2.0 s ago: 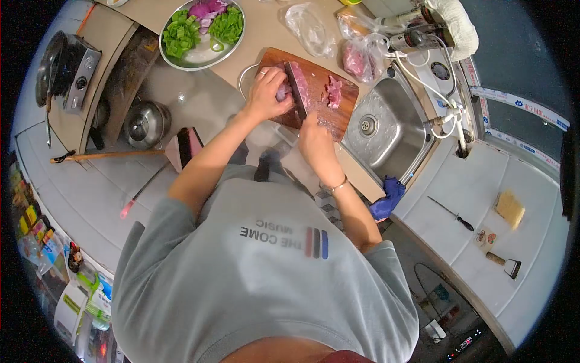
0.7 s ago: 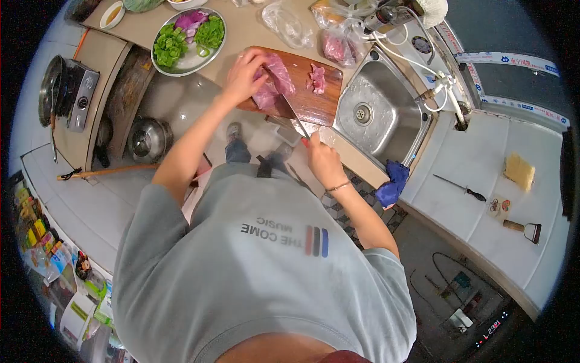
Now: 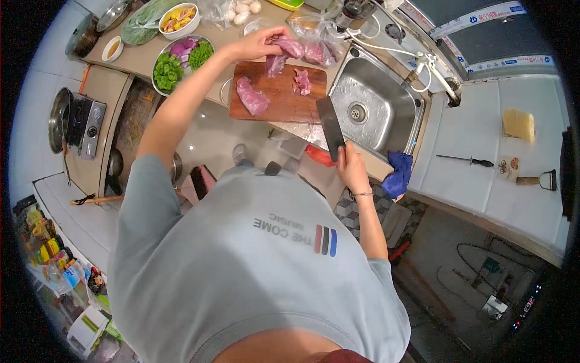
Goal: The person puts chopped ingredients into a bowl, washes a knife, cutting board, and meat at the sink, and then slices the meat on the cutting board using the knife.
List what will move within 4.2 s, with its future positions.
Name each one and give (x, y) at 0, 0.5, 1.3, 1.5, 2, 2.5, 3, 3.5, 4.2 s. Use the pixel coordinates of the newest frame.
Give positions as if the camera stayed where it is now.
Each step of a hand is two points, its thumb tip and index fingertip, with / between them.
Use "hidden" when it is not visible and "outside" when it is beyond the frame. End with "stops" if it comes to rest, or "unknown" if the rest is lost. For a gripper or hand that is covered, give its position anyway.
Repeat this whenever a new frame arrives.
steel cleaver with black handle: (331, 125) (313, 117) (304, 114) (306, 113) (295, 110) (288, 110) (285, 112) (292, 111) (307, 114)
floppy piece of raw pork: (285, 50) (267, 72) (252, 72) (254, 73) (221, 72) (173, 81) (174, 75) (193, 60) (276, 41)
left hand: (280, 54)/(291, 44) (275, 65)/(281, 60) (260, 69)/(264, 67) (269, 68)/(274, 66) (231, 70)/(238, 64) (176, 80)/(182, 74) (179, 75)/(185, 69) (199, 60)/(204, 51) (270, 40)/(284, 38)
right hand: (340, 150)/(345, 152) (325, 140)/(327, 141) (315, 136)/(318, 138) (316, 136)/(318, 140) (307, 130)/(312, 136) (300, 130)/(305, 133) (298, 131)/(303, 133) (304, 132)/(310, 137) (318, 139)/(324, 144)

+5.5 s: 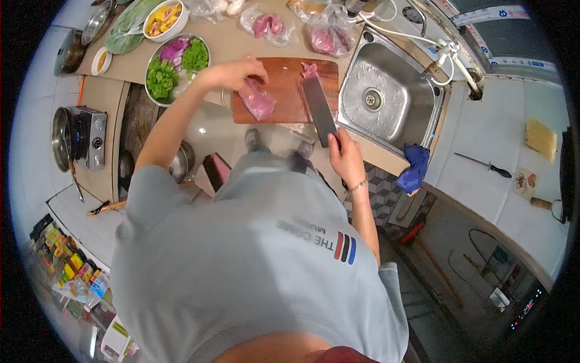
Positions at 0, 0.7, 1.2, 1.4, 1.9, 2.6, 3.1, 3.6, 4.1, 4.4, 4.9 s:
steel cleaver with black handle: (320, 109) (307, 99) (301, 101) (301, 100) (291, 110) (273, 87) (303, 102) (290, 101) (300, 93) (295, 107) (264, 81)
thick strip of raw pork: (257, 100) (276, 88) (271, 95) (269, 94) (263, 99) stops
left hand: (251, 92)/(262, 80) (274, 104)/(269, 90) (262, 107)/(256, 95) (273, 98)/(270, 86) (274, 108)/(277, 95) (275, 107)/(278, 97) stops
right hand: (331, 138)/(335, 139) (316, 121)/(320, 123) (316, 127)/(314, 122) (316, 130)/(316, 116) (313, 146)/(312, 127) (299, 121)/(296, 98) (319, 130)/(317, 109) (315, 135)/(311, 114) (320, 122)/(317, 106) (325, 136)/(320, 118) (292, 108)/(289, 89)

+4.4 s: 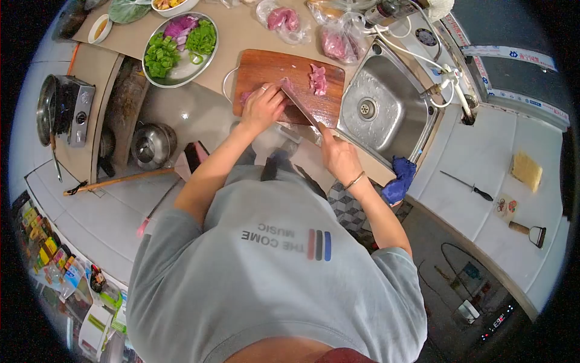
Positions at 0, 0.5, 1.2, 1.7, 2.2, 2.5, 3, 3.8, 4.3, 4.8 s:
steel cleaver with black handle: (300, 108) (273, 77) (285, 89) (314, 93) (266, 74) (297, 91) (300, 105) (300, 107) (263, 68) (310, 82)
right hand: (326, 142)/(323, 123) (296, 108)/(296, 89) (308, 120)/(307, 105) (329, 127)/(328, 113) (292, 100)/(291, 91) (318, 118)/(318, 105) (321, 131)/(323, 125) (330, 140)/(329, 130) (288, 96)/(290, 90) (327, 111)/(331, 105)

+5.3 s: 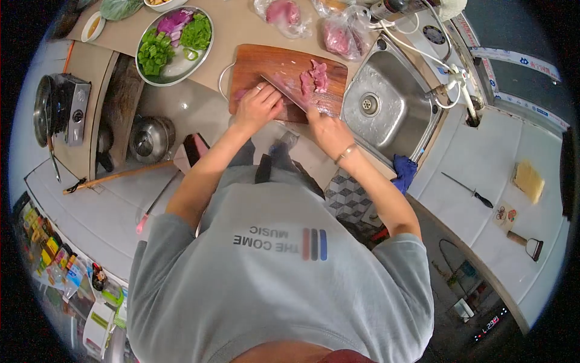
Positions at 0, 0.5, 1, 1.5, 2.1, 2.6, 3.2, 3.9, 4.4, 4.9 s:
steel cleaver with black handle: (285, 93) (314, 76) (333, 78) (301, 103) (274, 80) (307, 103) (264, 75) (280, 90) (303, 77) (267, 79)
thick strip of raw pork: (259, 93) (274, 94) (275, 86) (266, 92) (261, 94) (271, 93) (262, 95) stops
left hand: (278, 101)/(280, 90) (274, 105)/(274, 87) (272, 95)/(270, 82) (279, 102)/(281, 93) (275, 105)/(279, 94) (278, 103)/(280, 93) (276, 105)/(281, 93) (275, 103)/(278, 90) stops
right hand: (315, 122)/(315, 116) (330, 102)/(331, 99) (345, 95)/(339, 102) (324, 140)/(324, 129) (296, 113)/(298, 102) (326, 138)/(325, 127) (289, 107)/(291, 100) (304, 125)/(304, 116) (319, 110)/(320, 101) (296, 112)/(293, 98)

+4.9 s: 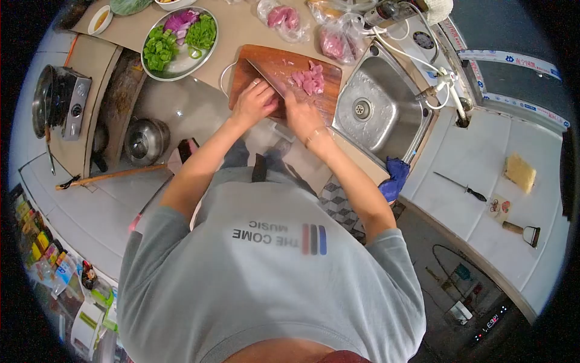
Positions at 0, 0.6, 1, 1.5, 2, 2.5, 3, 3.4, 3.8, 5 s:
steel cleaver with black handle: (267, 78) (291, 100) (254, 68) (300, 76) (252, 68) (277, 71) (294, 98) (276, 96) (260, 80) (291, 70)
right hand: (293, 110)/(291, 97) (317, 127)/(315, 116) (280, 101)/(280, 88) (315, 106)/(319, 100) (279, 95)/(273, 75) (298, 94)/(299, 89) (319, 127)/(321, 119) (306, 127)/(305, 118) (288, 107)/(291, 99) (306, 91)/(309, 87)

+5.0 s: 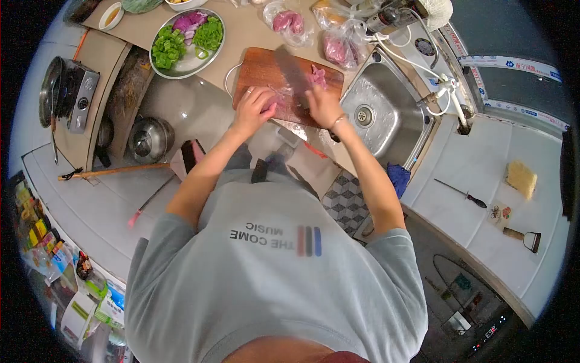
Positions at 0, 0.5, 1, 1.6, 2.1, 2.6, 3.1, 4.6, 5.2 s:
steel cleaver with black handle: (294, 73) (288, 109) (265, 75) (286, 105) (298, 69) (282, 101) (285, 61) (305, 82) (310, 86)
thick strip of raw pork: (266, 100) (264, 100) (266, 101) (264, 101) (266, 100) (263, 100) (264, 102) (265, 101) (281, 91)
left hand: (274, 105)/(273, 95) (272, 108)/(272, 97) (275, 105)/(273, 95) (273, 105)/(271, 100) (273, 104)/(271, 95) (272, 105)/(270, 99) (272, 106)/(271, 96) (268, 108)/(265, 93) (278, 98)/(278, 84)
right hand: (308, 94)/(311, 90) (321, 140)/(320, 130) (291, 99)/(293, 92) (316, 135)/(313, 125) (313, 95)/(318, 88) (308, 129)/(308, 120) (299, 87)/(303, 81) (318, 100)/(318, 104) (327, 106)/(329, 110)

